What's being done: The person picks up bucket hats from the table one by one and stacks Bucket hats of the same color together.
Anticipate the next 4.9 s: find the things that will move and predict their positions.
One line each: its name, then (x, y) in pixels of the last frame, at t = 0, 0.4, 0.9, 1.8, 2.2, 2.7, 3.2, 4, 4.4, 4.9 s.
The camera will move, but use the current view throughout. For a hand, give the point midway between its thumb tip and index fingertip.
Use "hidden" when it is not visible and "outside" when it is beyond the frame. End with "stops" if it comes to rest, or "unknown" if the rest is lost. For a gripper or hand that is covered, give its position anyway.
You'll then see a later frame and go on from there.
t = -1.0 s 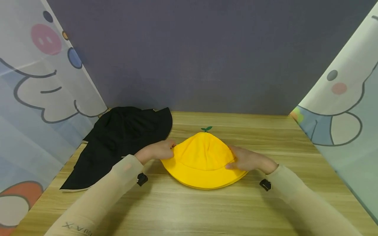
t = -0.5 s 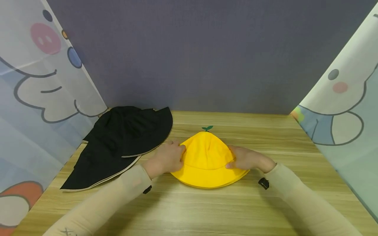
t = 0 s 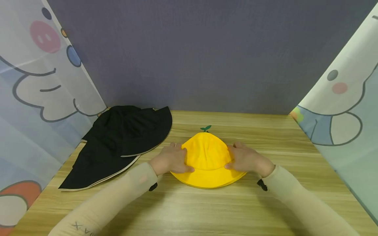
stack of yellow bucket hats: (206, 160) (205, 160) (205, 160) (208, 158) (214, 154) (224, 149) (232, 146) (242, 142) (250, 140) (256, 138)
left hand: (188, 163) (188, 165) (189, 165) (197, 161) (197, 153) (187, 147) (166, 134) (127, 131) (128, 132) (134, 135)
right hand: (226, 158) (216, 168) (212, 170) (216, 165) (222, 161) (231, 157) (240, 152) (250, 148) (258, 147) (264, 146)

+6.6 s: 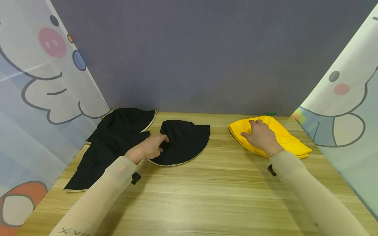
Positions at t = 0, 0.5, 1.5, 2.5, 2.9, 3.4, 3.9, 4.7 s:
black bucket hat with beige trim: (179, 142) (188, 146) (201, 151) (207, 162) stops
left hand: (163, 147) (169, 151) (180, 155) (187, 163) (189, 168) (187, 175) (193, 173) (180, 160)
right hand: (248, 129) (232, 135) (221, 144) (227, 156) (229, 158) (226, 168) (224, 173) (224, 173)

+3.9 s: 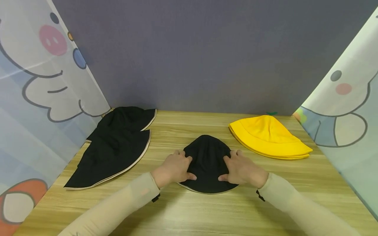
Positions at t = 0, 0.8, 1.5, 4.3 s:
black bucket hat with beige lining: (109, 156) (109, 156) (109, 156) (130, 149)
left hand: (193, 172) (180, 159) (147, 137) (105, 138)

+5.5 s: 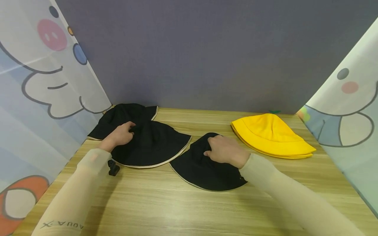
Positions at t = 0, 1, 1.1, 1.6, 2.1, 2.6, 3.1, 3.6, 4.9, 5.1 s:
black bucket hat with beige lining: (152, 144) (151, 143) (151, 144) (151, 144) (151, 143) (153, 138) (172, 136) (189, 139) (216, 155) (217, 158)
left hand: (129, 129) (124, 140) (124, 142) (122, 145) (123, 140) (124, 134) (140, 130) (158, 134) (187, 148) (188, 150)
right hand: (207, 152) (178, 134) (177, 134) (174, 137) (172, 137) (178, 130) (198, 128) (217, 132) (250, 155) (250, 159)

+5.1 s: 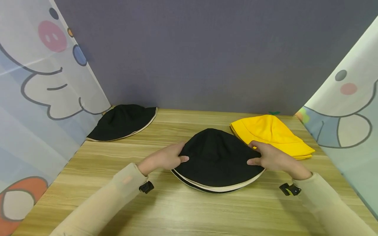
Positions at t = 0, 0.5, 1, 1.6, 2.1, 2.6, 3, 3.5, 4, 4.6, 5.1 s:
left hand: (188, 151) (185, 157) (185, 162) (182, 160) (182, 159) (181, 159) (175, 151) (152, 138) (129, 127) (107, 123) (107, 130)
right hand: (249, 160) (243, 164) (241, 163) stops

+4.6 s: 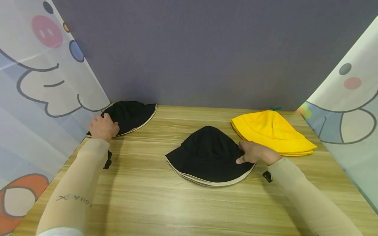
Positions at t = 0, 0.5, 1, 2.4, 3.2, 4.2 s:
black bucket hat with beige trim: (125, 117) (127, 118) (136, 120) (153, 129) (154, 129) hidden
left hand: (106, 120) (106, 128) (114, 130) (133, 136) (133, 137) unknown

